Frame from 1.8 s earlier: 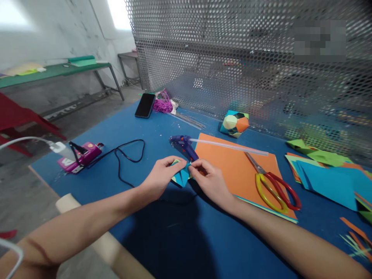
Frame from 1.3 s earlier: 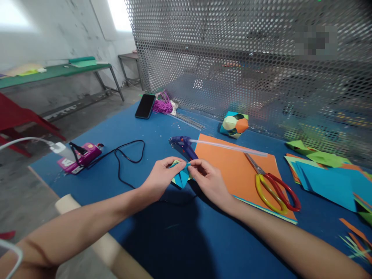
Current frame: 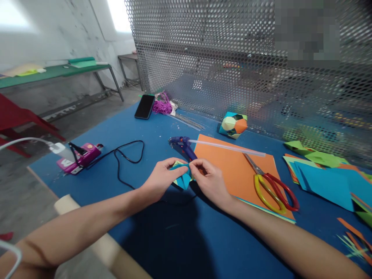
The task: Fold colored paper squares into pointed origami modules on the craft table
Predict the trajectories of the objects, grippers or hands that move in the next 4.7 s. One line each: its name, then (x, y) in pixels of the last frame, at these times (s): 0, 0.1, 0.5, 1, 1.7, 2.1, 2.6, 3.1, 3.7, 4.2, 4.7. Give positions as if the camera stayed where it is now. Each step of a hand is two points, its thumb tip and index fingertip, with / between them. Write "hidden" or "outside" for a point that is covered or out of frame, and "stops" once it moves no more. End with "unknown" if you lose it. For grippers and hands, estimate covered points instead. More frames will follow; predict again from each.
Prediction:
blue and light green origami module: (183, 177) (183, 177) (183, 177) (183, 180) (184, 172) (185, 170) (186, 170) (183, 169) (178, 166) (173, 159) (173, 162)
dark blue hot glue gun: (183, 145) (183, 145) (183, 145) (183, 145) (183, 145) (183, 145) (183, 145) (183, 145) (181, 143) (198, 161) (190, 167)
left hand: (189, 168)/(188, 166) (188, 166)/(189, 167) (188, 167)/(189, 167) (187, 168)/(188, 170) (189, 171)/(187, 169) (188, 168)/(187, 164) (186, 165)/(187, 165) (183, 162)/(186, 163) (179, 160)/(182, 161) (172, 155)/(176, 156) (172, 157)/(178, 157)
right hand: (191, 166)/(189, 169) (191, 166)/(190, 169) (191, 167)/(189, 170) (190, 168)/(189, 174) (189, 167)/(189, 166) (191, 166)/(191, 167) (191, 166)/(192, 167) (198, 156)/(197, 150) (181, 148)/(179, 148) (193, 167)/(197, 167) (188, 173)/(191, 175)

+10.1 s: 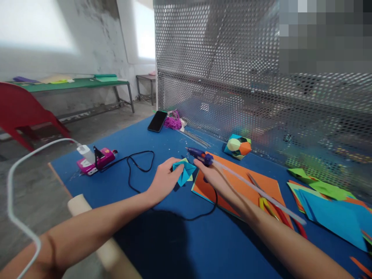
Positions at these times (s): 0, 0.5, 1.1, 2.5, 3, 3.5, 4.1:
blue and light green origami module: (185, 172) (185, 176) (193, 195) (192, 195) (193, 199) (197, 192) (196, 190)
left hand: (183, 165)/(187, 167) (186, 168)/(189, 171) (196, 185)/(198, 188) (195, 184)/(194, 186) (194, 185)/(194, 190) (192, 185)/(193, 186) (196, 190)/(196, 183)

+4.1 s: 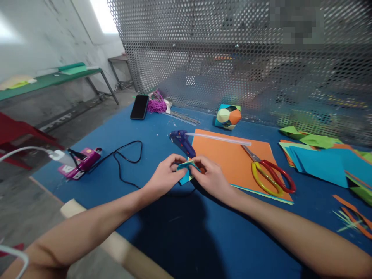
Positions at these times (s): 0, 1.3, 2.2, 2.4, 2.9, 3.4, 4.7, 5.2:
blue and light green origami module: (187, 170) (185, 174) (180, 167) (175, 161) (168, 154) (169, 156) stops
dark blue hot glue gun: (181, 139) (181, 139) (179, 139) (180, 136) (189, 155) (185, 156) (187, 158) (188, 159)
left hand: (186, 171)/(186, 164) (187, 165)/(188, 167) (180, 161)/(183, 162) (174, 155)/(177, 157) (168, 150)/(171, 151) stops
right hand: (191, 166)/(190, 168) (188, 160)/(186, 163) (179, 147)/(180, 146) (179, 142)/(178, 144) (187, 162)/(189, 165) (186, 163)/(189, 167) (187, 165)/(189, 168) (188, 165)/(190, 168)

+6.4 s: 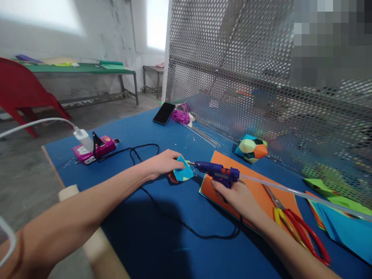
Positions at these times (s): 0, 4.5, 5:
blue and light green origami module: (183, 170) (190, 190) (191, 191)
dark blue hot glue gun: (217, 172) (208, 147) (199, 147)
left hand: (184, 169)/(186, 170) (194, 190)/(195, 190) (197, 189)/(197, 190)
right hand: (213, 181)/(220, 192) (202, 152)/(199, 155) unknown

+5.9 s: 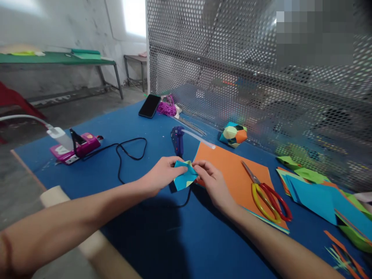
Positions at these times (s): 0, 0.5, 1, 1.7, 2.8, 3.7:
blue and light green origami module: (184, 176) (188, 179) (187, 180) (186, 181) (184, 186) (187, 181)
right hand: (195, 165)/(192, 168) (190, 170)/(192, 173) (191, 172)/(190, 171) (193, 175)/(190, 176) (189, 174)/(190, 179) (196, 174)/(194, 180)

